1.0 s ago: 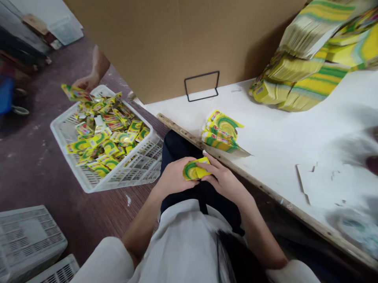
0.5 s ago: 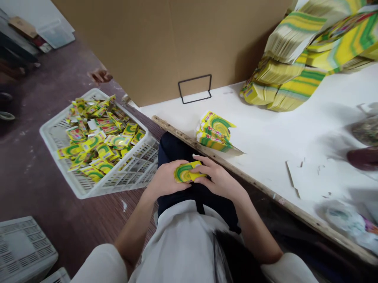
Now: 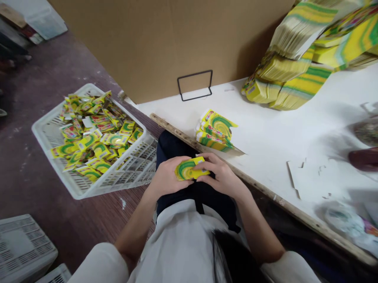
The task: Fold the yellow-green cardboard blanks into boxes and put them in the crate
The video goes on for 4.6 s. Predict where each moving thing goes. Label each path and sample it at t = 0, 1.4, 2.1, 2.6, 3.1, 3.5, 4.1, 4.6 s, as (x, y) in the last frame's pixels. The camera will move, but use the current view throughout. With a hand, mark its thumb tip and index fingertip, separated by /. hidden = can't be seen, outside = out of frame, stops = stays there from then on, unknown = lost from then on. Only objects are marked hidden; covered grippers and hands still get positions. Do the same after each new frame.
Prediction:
yellow-green cardboard box: hidden (173, 160) (193, 170) (203, 175) (191, 167) (191, 165) (128, 157) (128, 157)
left hand: (192, 180)/(192, 160) (158, 153)/(177, 153) (196, 194)/(190, 145) (203, 184)/(206, 166) (193, 178)/(192, 158) (193, 178)/(195, 155) (172, 160)/(155, 144) (165, 165)/(161, 156)
right hand: (196, 177)/(193, 171) (181, 182)/(188, 171) (210, 174)/(198, 180) (202, 169)/(193, 151) (197, 173)/(188, 160) (194, 174)/(193, 154) (223, 134)/(228, 133) (221, 135)/(231, 132)

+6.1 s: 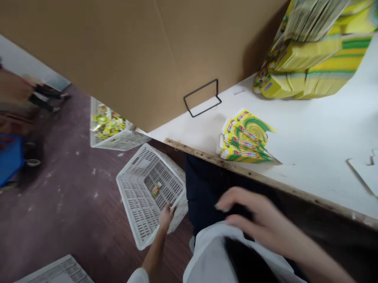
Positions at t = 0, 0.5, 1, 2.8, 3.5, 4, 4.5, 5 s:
white plastic crate: (152, 193) (149, 255) (117, 278) (126, 169) (128, 168) (133, 164) (135, 159) (134, 166)
left hand: (177, 206)/(174, 206) (153, 219)/(157, 221) (168, 248)/(169, 232) (147, 185)/(144, 184) (129, 191)/(130, 184) (147, 183)/(143, 179) (155, 178)/(150, 175) (157, 181)/(146, 171)
right hand: (208, 226)/(203, 216) (169, 219)/(173, 236) (167, 223)/(168, 238) (169, 187)/(168, 187) (172, 191)/(170, 192) (174, 195)/(173, 194) (176, 196)/(173, 194) (177, 198)/(175, 197)

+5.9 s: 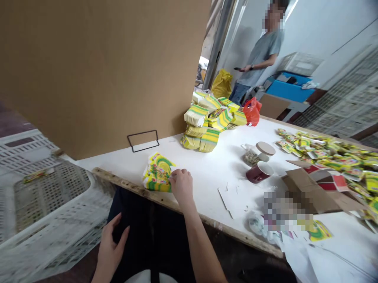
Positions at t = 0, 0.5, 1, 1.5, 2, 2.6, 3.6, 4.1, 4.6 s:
yellow-green cardboard box: (164, 169) (146, 174) (130, 213) (134, 206) (132, 211) (123, 216) (117, 217) (119, 219) (124, 211)
left hand: (128, 225)/(120, 215) (133, 219)/(135, 203) (119, 213)/(139, 195) (128, 206)/(142, 192) (126, 212)/(142, 195) (98, 224)/(133, 205) (102, 212)/(124, 206) (108, 211)/(125, 203) (91, 223)/(128, 199)
right hand: (172, 178)/(172, 176) (163, 193)/(161, 185) (144, 221)/(145, 219) (143, 211)/(148, 214) (142, 214)/(149, 217) (132, 226)/(135, 230) (121, 242)/(128, 226) (120, 246)/(126, 226) (134, 226)/(134, 219)

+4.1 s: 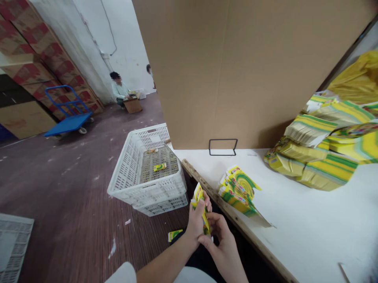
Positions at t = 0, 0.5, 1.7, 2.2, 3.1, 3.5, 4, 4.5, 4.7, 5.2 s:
yellow-green cardboard box: (203, 209) (208, 206) (211, 223) (223, 227) (218, 221) (218, 221) (222, 218) (208, 201) (186, 185) (153, 175)
left hand: (201, 199)/(207, 198) (192, 202)/(211, 196) (221, 260)/(224, 215) (235, 257)/(228, 203) (221, 240)/(220, 211) (218, 240)/(221, 211) (225, 239)/(224, 207) (218, 215)/(209, 193) (188, 184)/(184, 178) (196, 190)/(198, 189)
right hand: (200, 233)/(205, 219) (213, 224)/(212, 217) (217, 231)/(202, 226) (232, 218)/(226, 213) (226, 225)/(223, 205) (222, 229)/(218, 220) (229, 222)/(235, 203) (210, 225)/(208, 217) (227, 222)/(223, 215) (246, 192)/(251, 193)

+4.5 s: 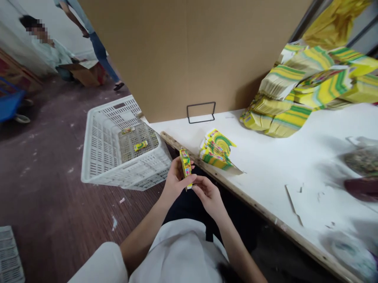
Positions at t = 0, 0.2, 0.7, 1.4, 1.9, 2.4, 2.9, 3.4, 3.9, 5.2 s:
yellow-green cardboard box: (186, 166) (161, 156) (122, 153) (122, 153) (122, 153) (122, 153) (122, 153) (122, 153) (122, 153) hidden
yellow-green cardboard box: hidden hidden (220, 147) (191, 163) (188, 170) (199, 172) (197, 182) (210, 184) (208, 183) (123, 154)
left hand: (197, 176)/(188, 159) (165, 154)/(161, 150) (177, 159)/(179, 158) (178, 163)/(193, 150) (172, 160)/(188, 160) (185, 158)/(191, 158) (205, 202)/(201, 160) (216, 197)/(215, 170) (213, 197)/(213, 171) (144, 154)/(154, 151)
right hand: (192, 185)/(190, 179) (207, 179)/(202, 175) (222, 152)/(227, 151) (201, 170)/(206, 174) (187, 185)/(192, 176) (203, 176)/(202, 176) (212, 185)/(200, 184) unknown

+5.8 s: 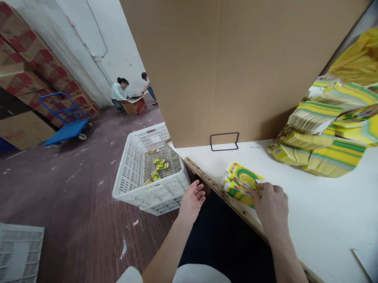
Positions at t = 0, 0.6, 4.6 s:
yellow-green cardboard box: (246, 178) (208, 196) (231, 220)
left hand: (197, 183)/(198, 181) (195, 190)/(213, 188) (240, 246)/(234, 207)
right hand: (252, 186)/(257, 186) (215, 211)/(221, 212) unknown

